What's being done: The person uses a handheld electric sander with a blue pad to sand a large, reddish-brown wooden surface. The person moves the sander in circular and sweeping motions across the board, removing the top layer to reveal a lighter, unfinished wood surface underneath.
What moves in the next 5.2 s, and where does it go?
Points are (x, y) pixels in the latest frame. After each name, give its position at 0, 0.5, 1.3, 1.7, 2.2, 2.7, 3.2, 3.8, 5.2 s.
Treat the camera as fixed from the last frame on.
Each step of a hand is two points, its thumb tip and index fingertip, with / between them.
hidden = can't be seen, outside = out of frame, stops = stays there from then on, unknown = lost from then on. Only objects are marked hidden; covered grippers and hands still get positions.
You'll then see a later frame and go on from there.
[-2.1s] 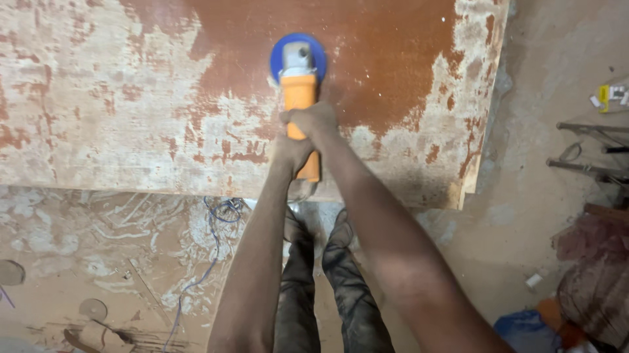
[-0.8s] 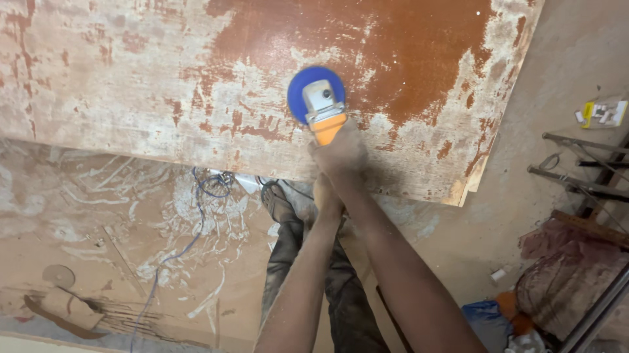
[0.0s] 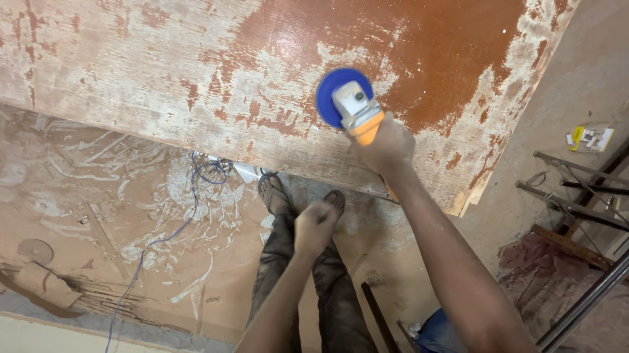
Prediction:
orange electric sander with blue pad: (366, 127) (444, 76) (416, 112) (417, 110) (360, 149) (373, 171) (252, 165) (331, 136) (172, 39)
left hand: (335, 212)/(333, 210) (284, 244)/(281, 237) (417, 152)/(393, 142) (421, 142)/(396, 134) (376, 180)/(345, 170) (379, 201)/(354, 186) (283, 192)/(273, 192) (336, 175)/(315, 159) (192, 81)/(168, 74)
right hand: (351, 145)/(381, 124) (420, 84)/(446, 76) (395, 121)/(421, 119) (397, 122)/(407, 116) (344, 162)/(353, 156) (355, 172)/(364, 162) (247, 191)/(270, 177) (307, 152)/(322, 148) (148, 55)/(175, 53)

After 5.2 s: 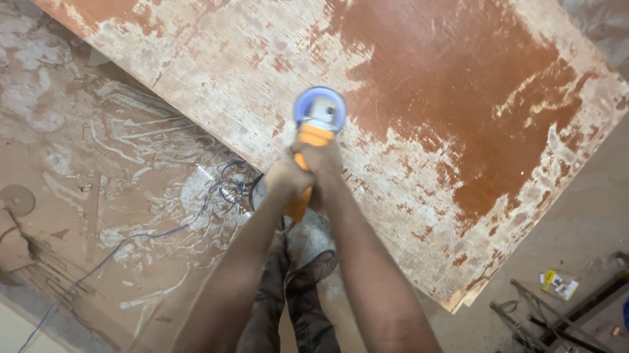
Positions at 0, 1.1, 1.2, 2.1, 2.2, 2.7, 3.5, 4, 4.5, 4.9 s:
orange electric sander with blue pad: (313, 143) (350, 147) (361, 157) (342, 194) (370, 209) (395, 191) (428, 215) (461, 216) (494, 210) (448, 256)
left hand: (314, 179)/(293, 163) (348, 184)/(330, 167) (352, 192)/(336, 170) (334, 228)/(326, 203) (360, 241)/(353, 213) (394, 228)/(369, 214) (431, 250)/(413, 236) (454, 251)/(435, 236) (484, 246)/(463, 234) (452, 294)/(432, 276)
right hand: (293, 150)/(306, 150) (330, 149)/(342, 152) (339, 156)/(347, 151) (327, 193)/(335, 190) (353, 204)/(363, 203) (383, 193)/(389, 195) (422, 221)/(424, 218) (454, 216)/(458, 214) (489, 209)/(497, 202) (439, 259)/(443, 254)

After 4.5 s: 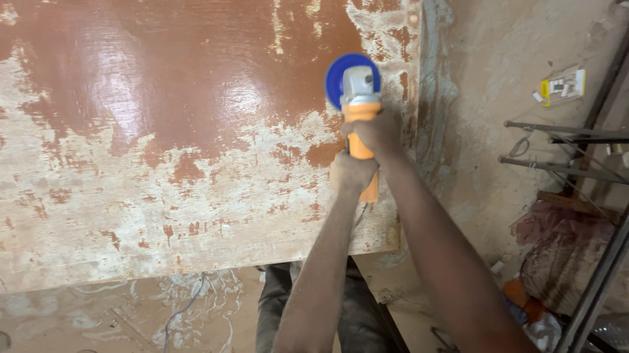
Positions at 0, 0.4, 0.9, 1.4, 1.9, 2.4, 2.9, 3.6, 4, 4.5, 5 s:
orange electric sander with blue pad: (361, 120) (351, 192) (386, 196) (331, 211) (340, 206) (346, 210) (309, 218) (342, 257) (343, 236) (347, 247) (330, 260)
left hand: (377, 160)/(358, 159) (372, 227)/(353, 217) (397, 237)/(376, 226) (351, 240)/(334, 224) (355, 240)/(333, 233) (356, 250)/(334, 241) (327, 250)/(310, 248) (338, 303)/(316, 283) (335, 276)/(321, 250) (337, 288)/(323, 261) (324, 301)/(304, 281)
right hand: (345, 128)/(355, 111) (337, 206)/(345, 194) (369, 201)/(380, 187) (316, 222)/(333, 214) (323, 219)/(336, 210) (332, 217)/(343, 209) (294, 233)/(310, 225) (325, 258)/(338, 247) (328, 233)/(337, 226) (332, 244)/(336, 243) (311, 259)/(321, 253)

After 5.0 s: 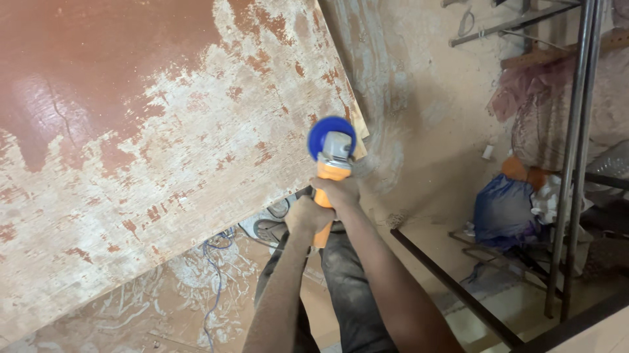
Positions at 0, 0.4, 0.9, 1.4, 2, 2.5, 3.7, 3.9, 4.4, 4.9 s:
orange electric sander with blue pad: (332, 176) (342, 180) (355, 173) (336, 165) (341, 177) (333, 166) (245, 163) (243, 144) (273, 91) (255, 71)
left hand: (338, 213)/(315, 204) (344, 222)/(321, 214) (356, 215)/(332, 201) (341, 207)/(321, 185) (342, 219)/(320, 208) (339, 209)/(312, 181) (282, 190)/(271, 187) (276, 175)/(266, 172) (296, 135)/(281, 131) (288, 102)/(274, 102)
right hand: (314, 180)/(323, 174) (323, 182)/(330, 176) (337, 174)/(342, 166) (319, 168)/(328, 163) (324, 179)/(331, 174) (317, 169)/(327, 164) (238, 182)/(260, 171) (232, 162)/(253, 154) (257, 105)/(284, 97) (241, 87)/(258, 76)

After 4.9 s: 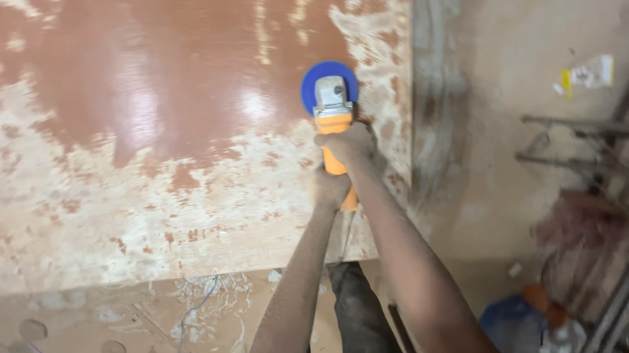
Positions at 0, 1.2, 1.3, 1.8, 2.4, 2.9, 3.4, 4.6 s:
orange electric sander with blue pad: (334, 128) (167, 20) (149, 1) outside (110, 54) (233, 66) (179, 126) (223, 126)
left hand: (355, 165)/(339, 159) (204, 54)/(202, 69) (187, 35)/(190, 58) outside/(169, 12) (165, 92)/(168, 105) (264, 110)/(258, 126) (241, 146)/(237, 158) (262, 158)/(263, 167)
right hand: (318, 139)/(334, 132) (152, 35)/(175, 26) (134, 16)/(153, 7) outside (88, 69)/(120, 49) (217, 80)/(233, 68) (158, 144)/(181, 127) (204, 144)/(225, 126)

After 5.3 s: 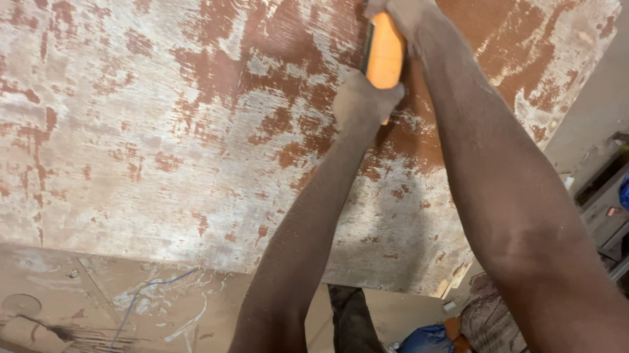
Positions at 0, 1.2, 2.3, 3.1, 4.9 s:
orange electric sander with blue pad: (388, 24) (389, 21) (387, 60) (373, 38) (316, 3)
left hand: (399, 91)/(362, 86) (404, 57)/(372, 53) (390, 105)/(373, 113) (389, 94)/(366, 94) (347, 18)/(317, 31)
right hand: (362, 13)/(369, 17) (367, 18)/(377, 17) (368, 60)/(410, 54) (355, 51)/(381, 38) outside

